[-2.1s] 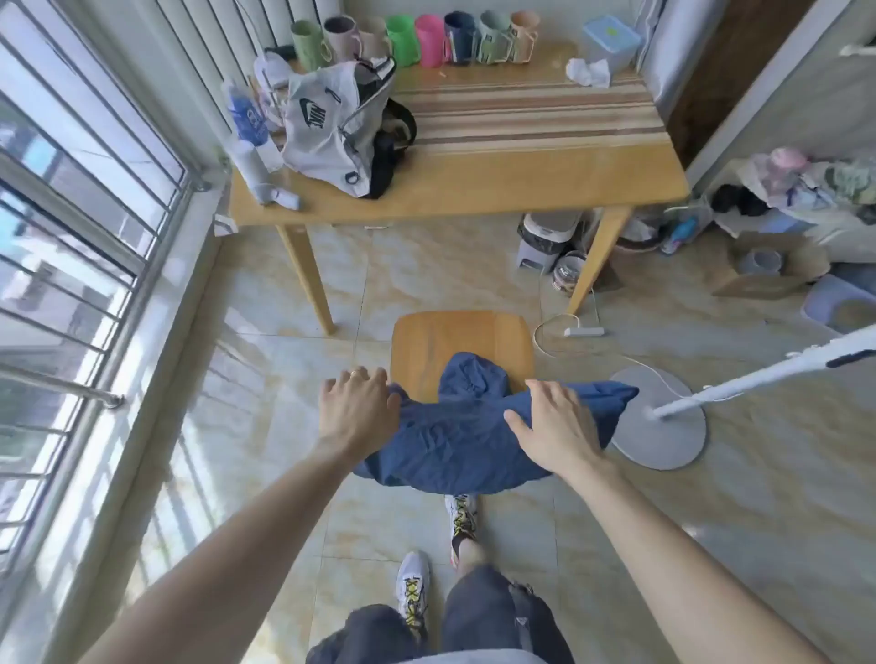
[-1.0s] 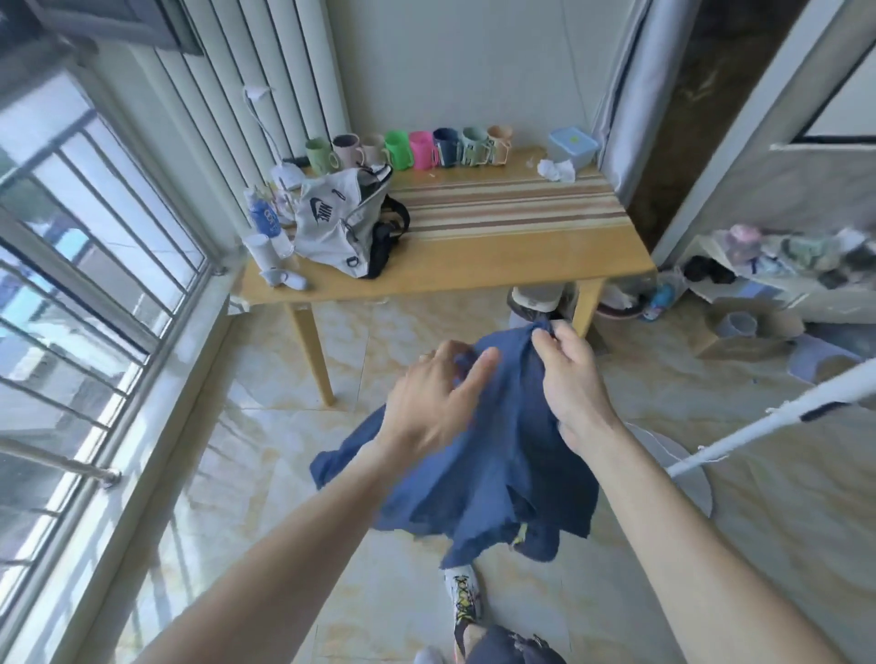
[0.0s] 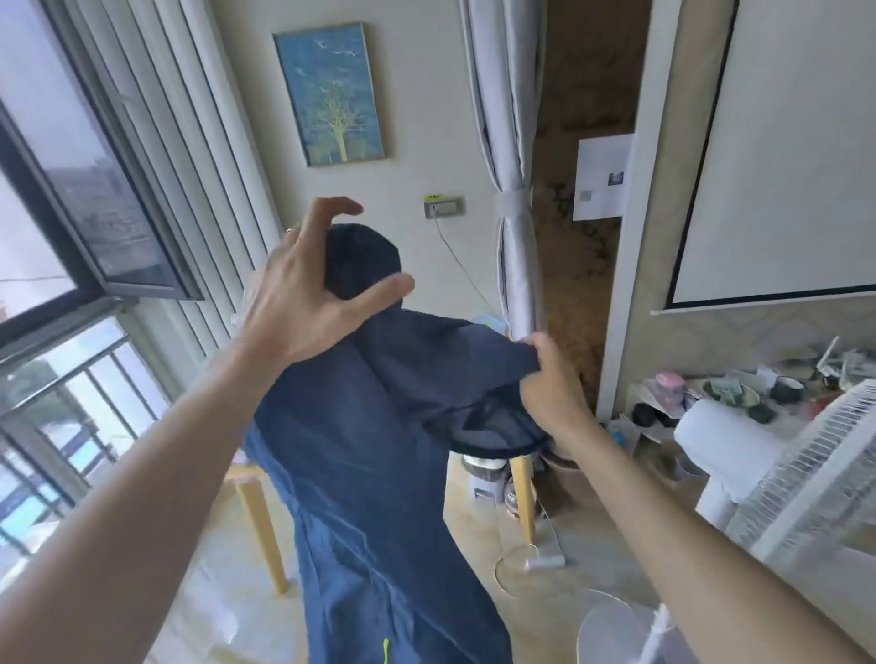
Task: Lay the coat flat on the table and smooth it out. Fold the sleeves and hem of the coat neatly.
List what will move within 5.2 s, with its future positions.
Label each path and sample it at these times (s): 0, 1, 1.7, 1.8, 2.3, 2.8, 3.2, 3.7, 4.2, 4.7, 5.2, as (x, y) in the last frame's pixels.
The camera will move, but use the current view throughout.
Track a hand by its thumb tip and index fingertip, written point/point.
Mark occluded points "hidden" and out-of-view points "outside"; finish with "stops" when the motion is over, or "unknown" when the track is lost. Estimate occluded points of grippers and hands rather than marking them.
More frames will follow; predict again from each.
navy blue hooded coat: (383, 472) (425, 275) (417, 344) (416, 354) (427, 389) (430, 391) (431, 394) (428, 403) (424, 392) (433, 367) (428, 382)
left hand: (405, 274)/(365, 219) (368, 291)/(380, 277) (350, 338)/(351, 337) (346, 343)/(347, 341) (395, 410)/(396, 403) (410, 417)/(410, 405) (376, 421)/(367, 414) (460, 366)/(463, 356) (475, 358)/(472, 350) (454, 337)/(463, 341) (460, 344)/(438, 351)
right hand: (525, 370)/(512, 350) (419, 162)/(449, 117) (420, 275)/(416, 267) (421, 289)/(420, 279) (475, 376)/(467, 373) (460, 401)/(460, 392) (525, 399)/(527, 382) (546, 350)/(550, 355) (529, 366)/(524, 375) (481, 356)/(480, 357) (496, 370)/(489, 356)

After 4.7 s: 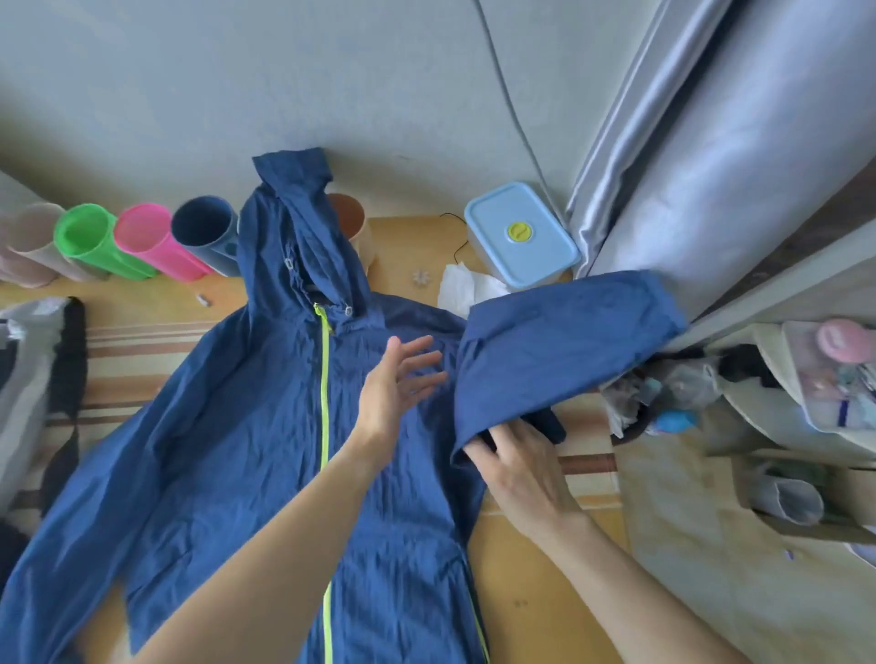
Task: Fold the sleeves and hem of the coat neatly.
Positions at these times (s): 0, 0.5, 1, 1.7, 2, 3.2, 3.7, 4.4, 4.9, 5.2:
navy blue hooded coat: (322, 459) (318, 456) (322, 465) (319, 462) (317, 456) (276, 511) (258, 524) (307, 467) (318, 455) (317, 457)
left hand: (405, 340)/(435, 341) (424, 359)/(358, 342) (202, 444)/(247, 411) (230, 421)/(229, 420) (193, 425)/(161, 414) outside (58, 467)/(107, 493) (114, 448)/(126, 419) (215, 425)/(227, 390) (240, 427)/(242, 386)
right hand: (487, 428)/(482, 436) (520, 446)/(510, 388) (530, 434)/(511, 430) (506, 407)/(502, 351) (460, 362)/(467, 322) outside (195, 467)/(209, 460) (404, 395)/(424, 387) (485, 396)/(492, 359) (447, 360)/(443, 328)

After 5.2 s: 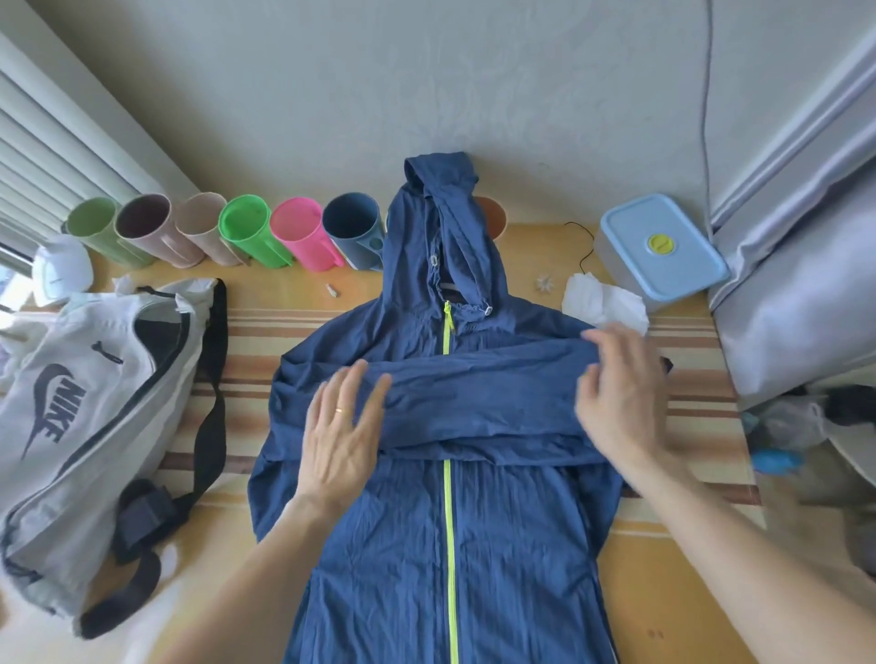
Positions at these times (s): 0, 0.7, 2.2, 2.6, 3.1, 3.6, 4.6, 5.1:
navy blue hooded coat: (449, 452) (451, 485) (426, 629) (429, 654) outside (441, 518) (455, 430) (457, 420)
left hand: (374, 414)/(378, 374) (352, 551)/(331, 499) outside outside outside (196, 556)/(198, 561) (381, 426)/(386, 388) (431, 450)/(438, 403)
right hand: (594, 367)/(592, 334) (580, 561)/(602, 519) outside outside outside (740, 499)/(718, 465) (598, 498)/(622, 479) (500, 438)/(515, 380)

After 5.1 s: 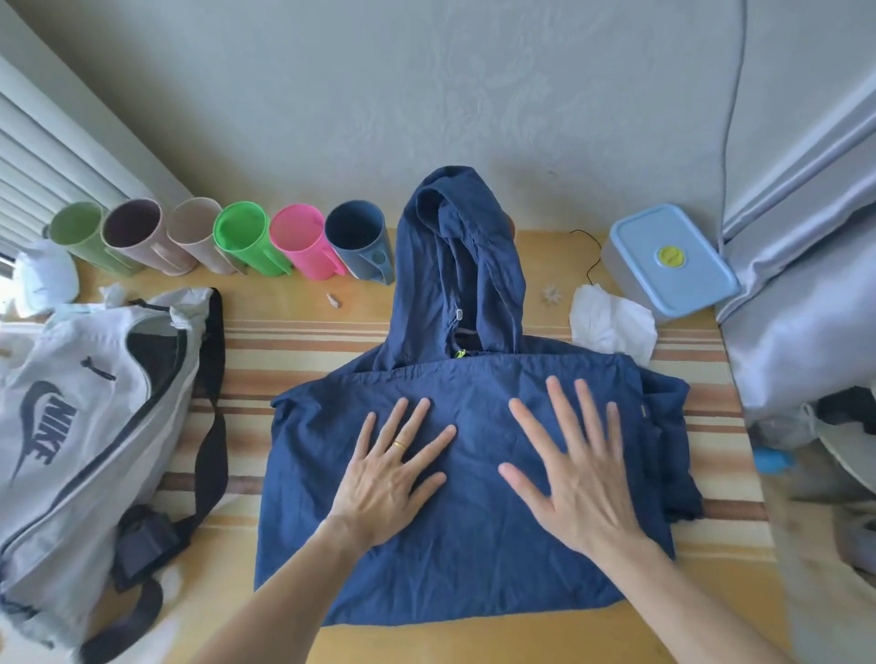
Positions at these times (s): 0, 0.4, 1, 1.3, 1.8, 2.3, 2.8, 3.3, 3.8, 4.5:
navy blue hooded coat: (465, 445) (465, 445) (474, 473) (470, 492) (470, 492) (470, 503) (598, 472) (586, 488) (594, 489) (613, 566)
left hand: (440, 472)/(448, 423) (436, 449)/(440, 400) (327, 427)/(384, 432) (419, 465)/(410, 423) (415, 488)/(399, 443) (322, 517)/(318, 500) (631, 488)/(658, 443) (566, 495)/(585, 455) (545, 401)/(526, 386) (601, 634)/(574, 611)
right hand: (513, 462)/(527, 402) (488, 298)/(533, 266) (515, 529)/(505, 534) (512, 521)/(506, 485) (468, 486)/(482, 432) (432, 494)/(450, 442) (733, 470)/(684, 471) (594, 486)/(605, 439) (573, 524)/(567, 498) (638, 563)/(708, 522)

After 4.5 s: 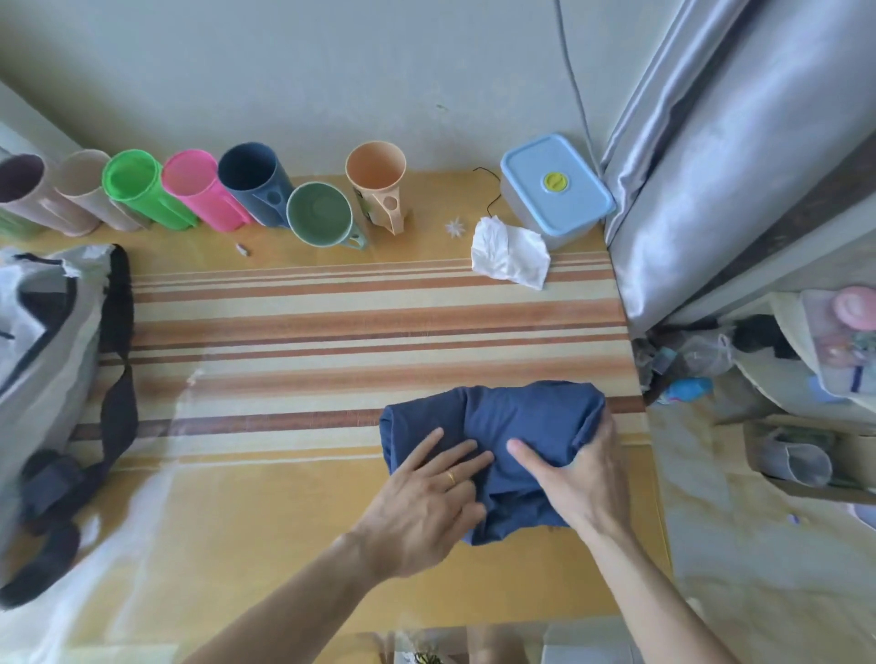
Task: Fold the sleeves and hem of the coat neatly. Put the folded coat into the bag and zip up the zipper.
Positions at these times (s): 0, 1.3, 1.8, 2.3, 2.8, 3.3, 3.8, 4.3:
navy blue hooded coat: (495, 452) (245, 462) outside (63, 349) (21, 377) outside (5, 360) outside
light gray Nike bag: (41, 383) (41, 383) outside (37, 397) (20, 399) (2, 389) (51, 379) (28, 383)
left hand: (481, 507)/(466, 498) (162, 464)/(232, 455) outside outside outside outside outside outside
right hand: (511, 442)/(582, 409) (237, 510)/(267, 503) outside/(2, 289) (57, 356)/(95, 362) (15, 368)/(54, 364) outside/(46, 385) outside outside

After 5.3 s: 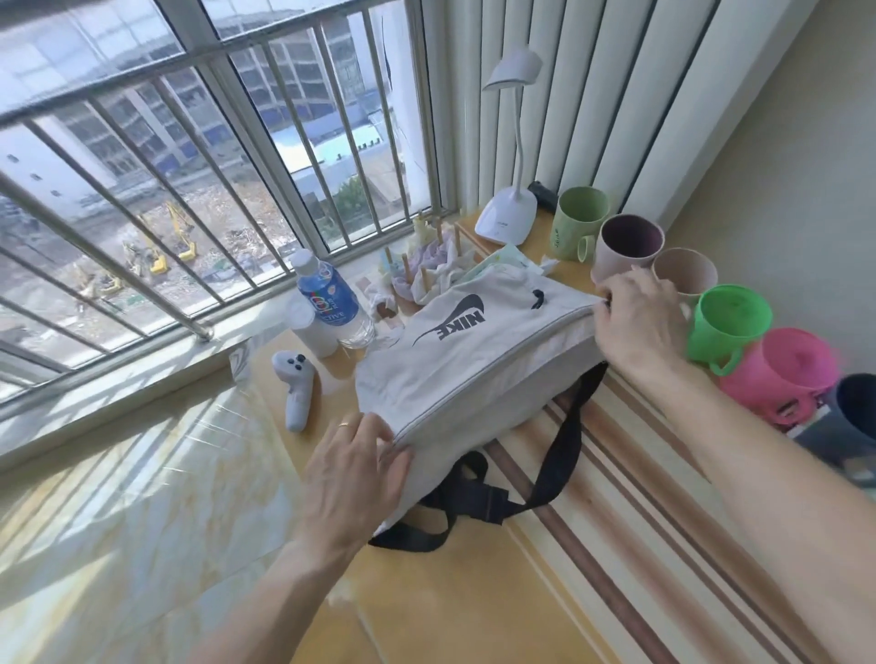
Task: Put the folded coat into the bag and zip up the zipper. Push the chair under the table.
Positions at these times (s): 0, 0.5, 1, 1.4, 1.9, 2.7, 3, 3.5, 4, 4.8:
left hand: (405, 444)/(387, 439) (417, 493)/(411, 442) outside outside outside outside outside outside outside outside
right hand: (601, 300)/(601, 296) (477, 449)/(492, 392) outside outside outside outside outside outside outside outside

